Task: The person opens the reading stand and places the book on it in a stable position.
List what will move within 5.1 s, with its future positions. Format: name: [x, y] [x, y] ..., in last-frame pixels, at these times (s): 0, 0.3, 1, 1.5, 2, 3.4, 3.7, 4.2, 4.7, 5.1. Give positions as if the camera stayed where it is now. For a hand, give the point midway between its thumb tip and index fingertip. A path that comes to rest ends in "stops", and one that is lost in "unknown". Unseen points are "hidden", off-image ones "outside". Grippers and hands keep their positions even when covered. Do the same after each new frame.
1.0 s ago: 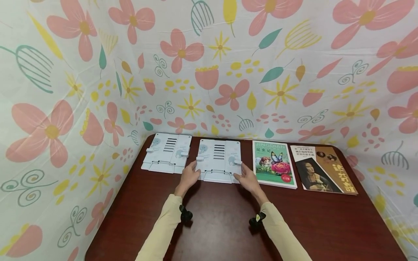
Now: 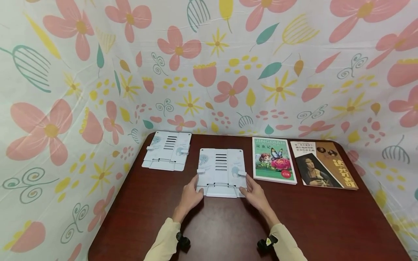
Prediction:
white folding reading stand: [221, 173] [222, 175] [223, 178] [222, 179] [223, 180] [224, 176] [223, 180] [223, 187] stops
left hand: [207, 181] [208, 185] [205, 168] [209, 167] [208, 167] [205, 151] [202, 157] [200, 172] [198, 178] [196, 168]
right hand: [250, 180] [252, 184] [244, 197] [244, 200] [245, 201] [258, 160] [260, 162] [264, 178] [265, 188] [258, 195]

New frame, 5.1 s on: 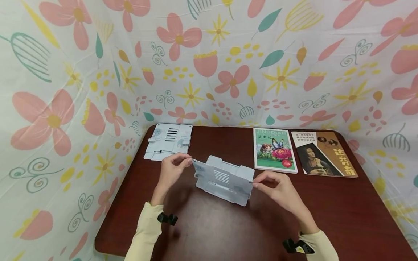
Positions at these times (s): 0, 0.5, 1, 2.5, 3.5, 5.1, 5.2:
white folding reading stand: [223, 180] [221, 179] [220, 179] [224, 181] [231, 178] [220, 167] [219, 165]
left hand: [198, 159] [202, 144] [213, 138] [228, 144] [238, 143] [201, 145] [200, 145]
right hand: [260, 184] [243, 191] [219, 189] [248, 190] [253, 180] [252, 153] [252, 149]

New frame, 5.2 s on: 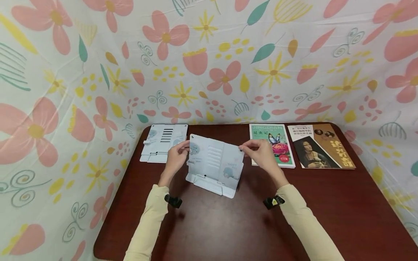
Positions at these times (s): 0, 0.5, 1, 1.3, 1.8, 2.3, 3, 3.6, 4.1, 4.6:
green book with butterfly cover: [272, 144] [272, 144] [272, 144] [272, 144] [270, 145] [277, 141] [272, 135] [230, 131] [216, 139] [210, 140]
left hand: [195, 145] [192, 147] [262, 170] [264, 163] [262, 156] [275, 151] [249, 143] [216, 146] [205, 154] [203, 156]
right hand: [248, 147] [245, 135] [288, 142] [294, 160] [296, 162] [300, 164] [283, 157] [256, 147] [244, 150] [241, 149]

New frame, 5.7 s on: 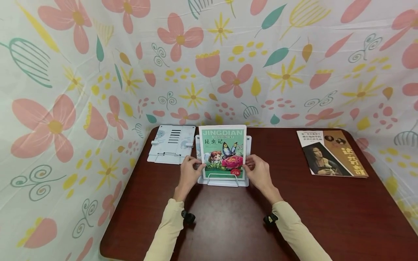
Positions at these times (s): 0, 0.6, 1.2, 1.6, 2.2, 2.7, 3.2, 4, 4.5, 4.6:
white folding reading stand: [223, 162] [223, 161] [226, 160] [235, 156] [252, 150] [265, 145] [271, 142] stops
green book with butterfly cover: [223, 152] [225, 153] [227, 153] [236, 149] [254, 143] [268, 138] [274, 135] [278, 133] stops
left hand: [209, 164] [205, 165] [207, 173] [217, 170] [233, 163] [245, 158] [251, 155] [252, 161] [215, 158] [201, 155]
right hand: [252, 163] [254, 167] [254, 176] [263, 173] [279, 167] [289, 164] [296, 159] [295, 163] [255, 162] [242, 160]

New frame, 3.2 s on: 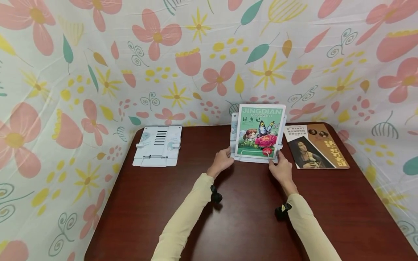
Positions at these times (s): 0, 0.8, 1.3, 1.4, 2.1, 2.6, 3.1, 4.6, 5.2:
white folding reading stand: [159, 146] [159, 146] [159, 146] [159, 146] [159, 145] [160, 146] [171, 151] [209, 171] [209, 172]
left hand: [238, 153] [239, 160] [202, 158] [187, 155] [141, 158] [147, 157] [157, 165] [185, 181] [193, 159]
right hand: [281, 155] [281, 159] [242, 160] [229, 158] [181, 158] [183, 160] [198, 165] [242, 188] [232, 192]

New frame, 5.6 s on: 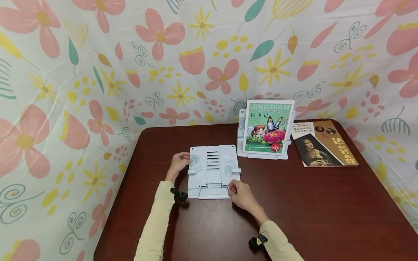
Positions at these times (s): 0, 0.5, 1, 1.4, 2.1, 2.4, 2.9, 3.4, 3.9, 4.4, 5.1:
white folding reading stand: [214, 171] [214, 172] [214, 172] [213, 168] [212, 175] [212, 180] [212, 182] [212, 182] [216, 182] stops
left hand: [198, 158] [198, 158] [197, 155] [194, 148] [186, 155] [184, 164] [184, 172] [183, 165] [193, 145] [209, 138] [208, 139]
right hand: [237, 192] [236, 193] [246, 162] [245, 152] [247, 152] [250, 162] [252, 171] [250, 180] [235, 191] [217, 193] [240, 185]

